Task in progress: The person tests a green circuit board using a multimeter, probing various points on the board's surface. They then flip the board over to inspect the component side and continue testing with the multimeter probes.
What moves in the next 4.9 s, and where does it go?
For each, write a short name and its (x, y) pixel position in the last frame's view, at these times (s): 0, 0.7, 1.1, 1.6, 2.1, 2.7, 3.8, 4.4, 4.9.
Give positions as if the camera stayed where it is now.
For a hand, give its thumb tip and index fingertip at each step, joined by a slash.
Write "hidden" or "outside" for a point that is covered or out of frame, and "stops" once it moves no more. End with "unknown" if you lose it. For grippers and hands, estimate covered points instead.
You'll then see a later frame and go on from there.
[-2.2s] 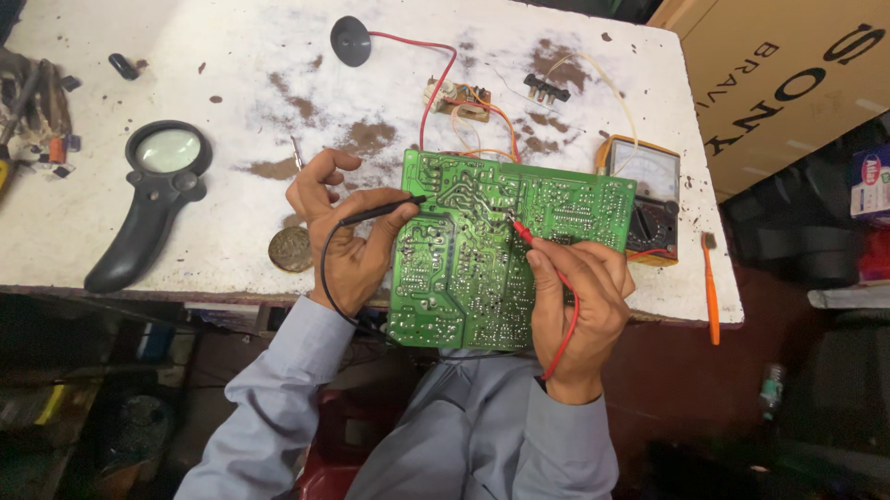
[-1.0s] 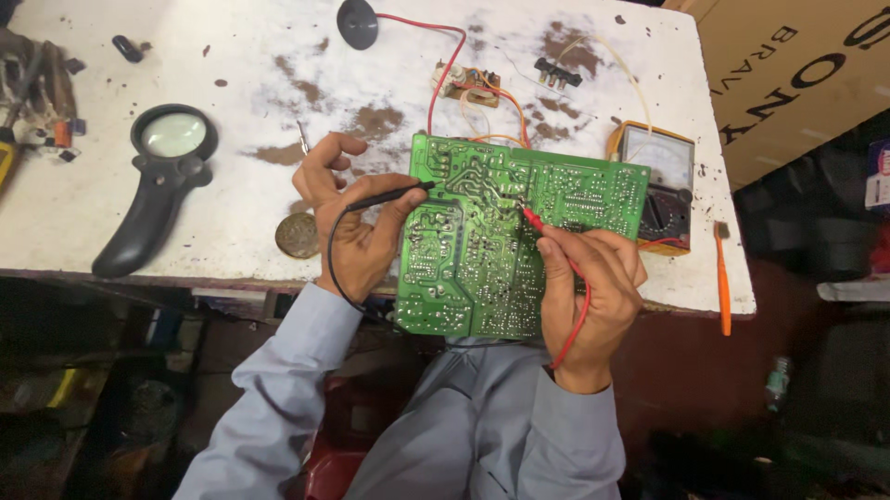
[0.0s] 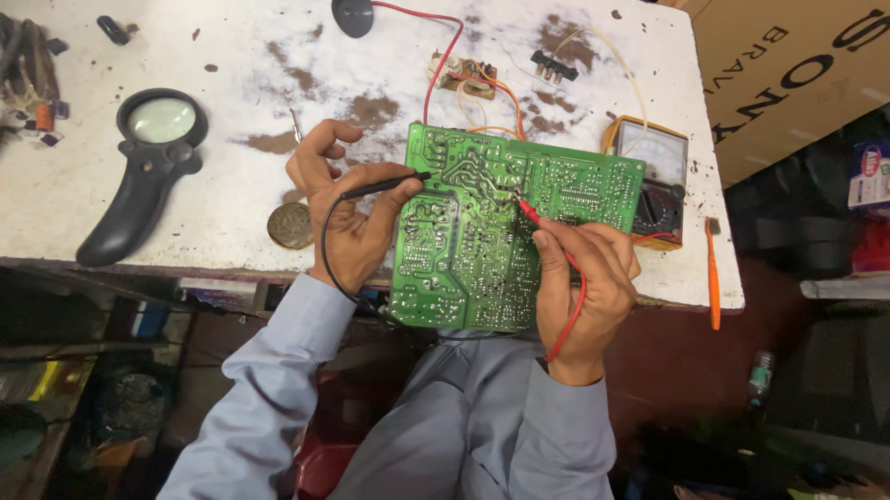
red multimeter probe: (537, 218) (700, 341) (660, 344) (538, 420) (689, 379) (774, 417) (710, 395) (663, 385) (618, 393)
black multimeter probe: (385, 185) (489, 368) (553, 482) (524, 450) (680, 412) (770, 381) (676, 375) (627, 376) (619, 408)
wooden tool drawer: hidden (327, 315) (327, 315) (327, 315) (327, 315) (337, 298) (332, 286) stops
left hand: (421, 190)/(406, 176) (472, 411)/(479, 393) outside/(538, 465) (514, 480)/(506, 450) (366, 363)/(359, 348) (350, 293)/(348, 293) (404, 287)/(398, 275) (402, 296)/(387, 293) (460, 424)/(456, 406)
right hand: (537, 233)/(548, 222) (678, 380)/(683, 351) (647, 369)/(646, 357) (540, 483)/(534, 434) (665, 394)/(669, 383) (756, 417)/(773, 400) (680, 396)/(692, 389) (632, 392)/(645, 384) (588, 412)/(601, 409)

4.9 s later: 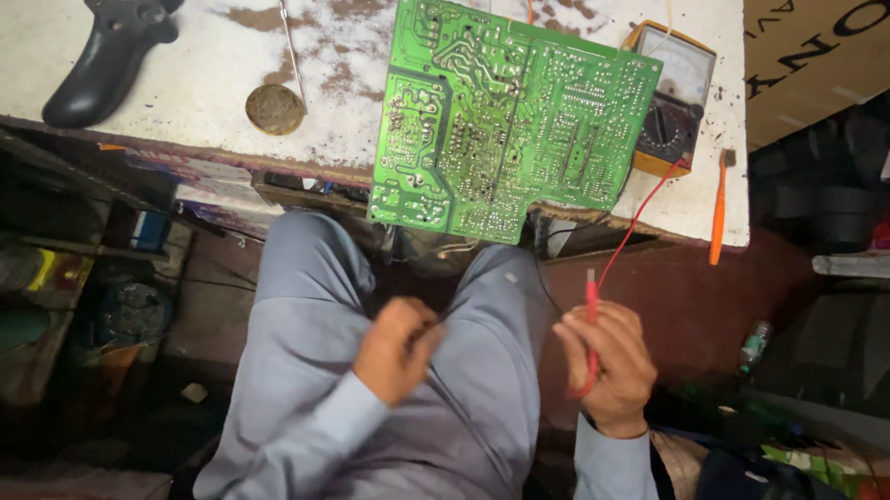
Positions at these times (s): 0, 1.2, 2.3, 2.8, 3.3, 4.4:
red multimeter probe: (591, 306) (488, 303) (670, 203) (700, 202) (654, 189) (513, 200)
black multimeter probe: (590, 319) (439, 297) (317, 80) (325, 38) (337, 41) (337, 45)
left hand: (431, 331)/(430, 313) (453, 295)/(465, 268) (353, 73)/(344, 67) (363, 34)/(351, 35) (374, 39)/(364, 42) (375, 43)/(365, 47)
right hand: (559, 323)/(571, 319) (482, 358)/(473, 313) (623, 213)/(629, 192) (677, 246)/(674, 195) (650, 206)/(668, 198) (506, 203)/(516, 191)

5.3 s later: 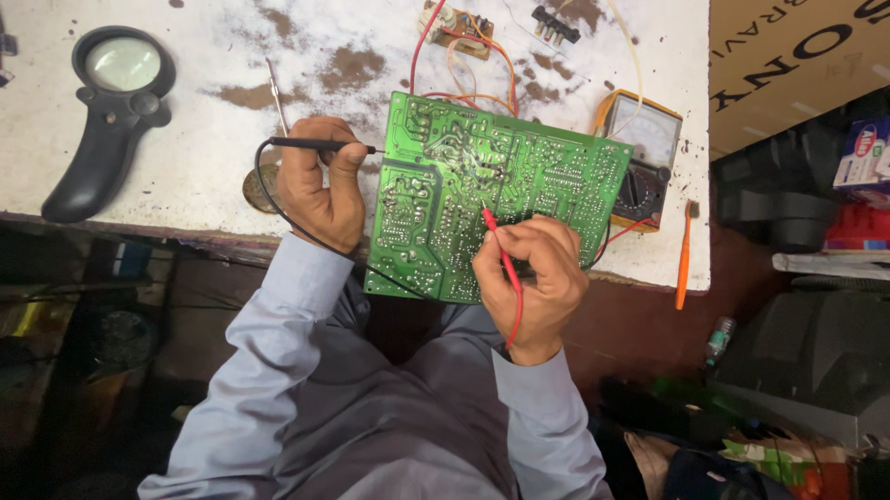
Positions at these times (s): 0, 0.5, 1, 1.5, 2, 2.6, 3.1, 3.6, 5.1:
red multimeter probe: (498, 239) (495, 243) (497, 240) (531, 225) (519, 209) (516, 213) stops
right hand: (489, 235)/(505, 238) (488, 238)/(503, 245) (489, 233)/(504, 242) (524, 221)/(539, 217) (512, 206)/(526, 210) (510, 207)/(522, 215) stops

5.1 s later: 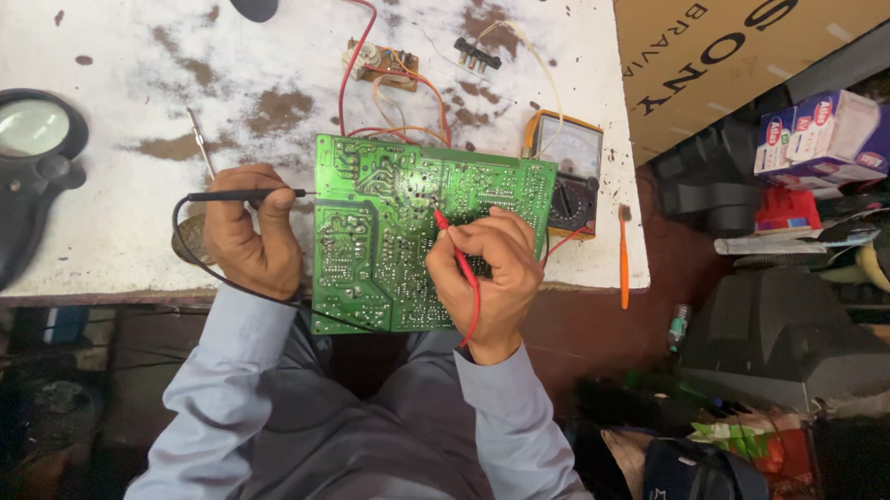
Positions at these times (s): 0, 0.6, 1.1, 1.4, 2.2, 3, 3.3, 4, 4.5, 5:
red multimeter probe: (449, 236) (463, 242) (460, 260) (453, 276) (605, 198) (633, 193) (614, 199) (605, 190) (596, 192) (630, 216)
right hand: (444, 231)/(458, 241) (460, 238)/(470, 244) (454, 261)/(469, 264) (447, 277)/(460, 272) (564, 196)/(589, 214) (585, 197)/(602, 181) (557, 201)/(585, 187) (568, 207)/(575, 180) (563, 208)/(565, 187) (596, 211)/(601, 194)

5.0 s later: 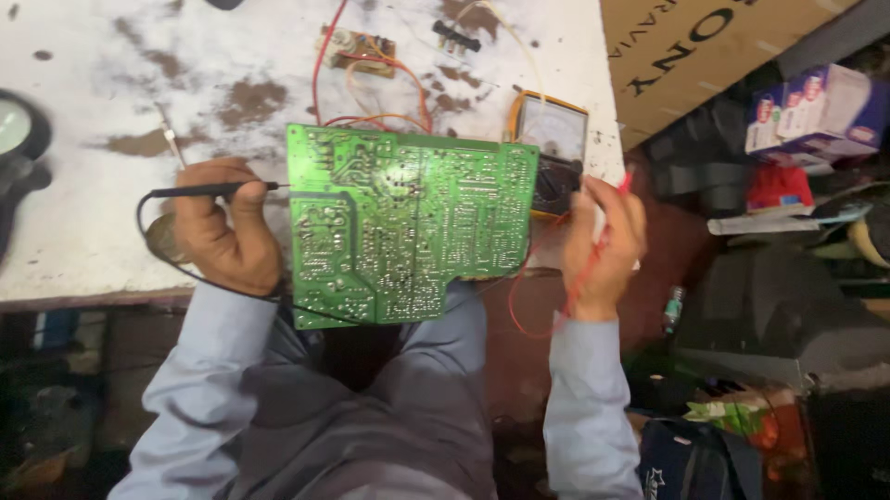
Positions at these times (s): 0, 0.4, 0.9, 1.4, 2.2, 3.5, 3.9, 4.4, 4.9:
red multimeter probe: (617, 201) (529, 293) (492, 307) (492, 308) (483, 302) (450, 314) (455, 307) (466, 306) (555, 273)
right hand: (583, 197)/(588, 180) (527, 297)/(530, 286) (485, 308)/(495, 303) (485, 302)/(495, 305) (476, 295)/(485, 299) (442, 306)/(448, 309) (448, 299)/(456, 300) (459, 298)/(467, 299) (570, 277)/(571, 287)

